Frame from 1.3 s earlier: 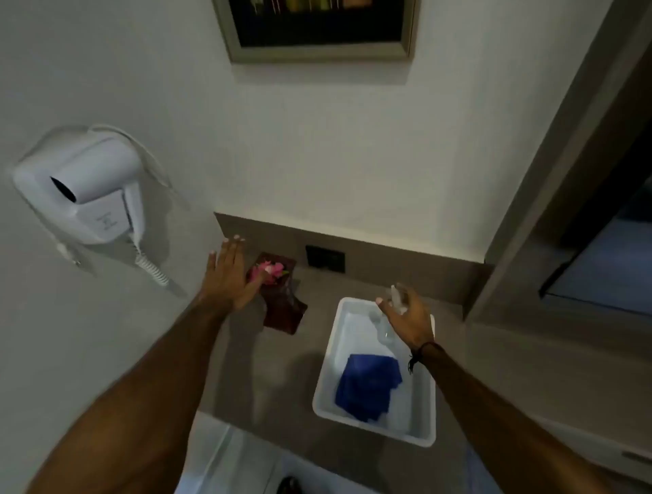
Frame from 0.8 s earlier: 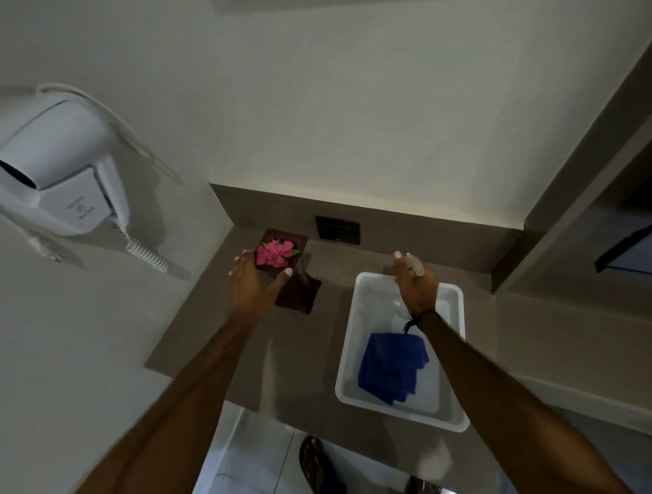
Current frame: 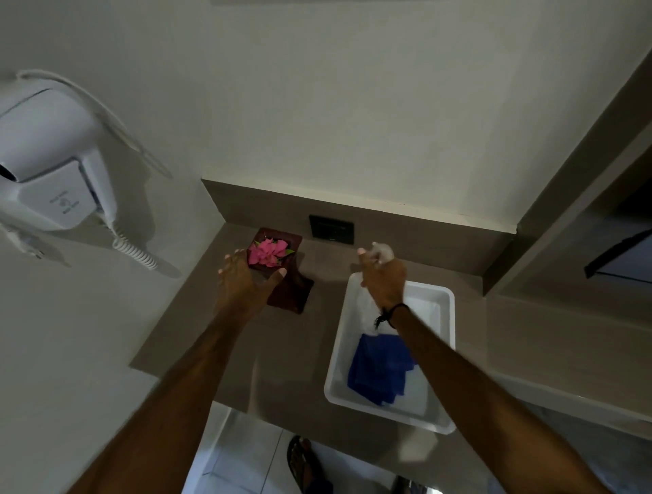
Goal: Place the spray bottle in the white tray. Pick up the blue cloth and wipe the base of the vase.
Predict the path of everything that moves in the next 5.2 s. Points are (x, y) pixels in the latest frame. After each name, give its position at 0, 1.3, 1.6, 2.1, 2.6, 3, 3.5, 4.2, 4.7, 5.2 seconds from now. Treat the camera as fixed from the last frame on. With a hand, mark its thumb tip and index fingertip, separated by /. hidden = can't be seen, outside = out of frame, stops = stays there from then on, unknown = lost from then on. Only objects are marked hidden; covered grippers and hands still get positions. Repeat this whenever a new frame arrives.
clear spray bottle: (379, 273) (410, 299) stops
blue cloth: (380, 367) (370, 367) (371, 365) (370, 335) (308, 267) (302, 283) (295, 280) (301, 295) (298, 286) (297, 278)
right hand: (362, 252)/(363, 260) (372, 376)/(373, 374) (362, 397)/(364, 361) (370, 324)/(374, 323) (302, 275)/(304, 268) (300, 300)/(309, 279) (293, 290)/(292, 270) (303, 303)/(298, 296) (297, 304)/(305, 279) (299, 282)/(292, 269)

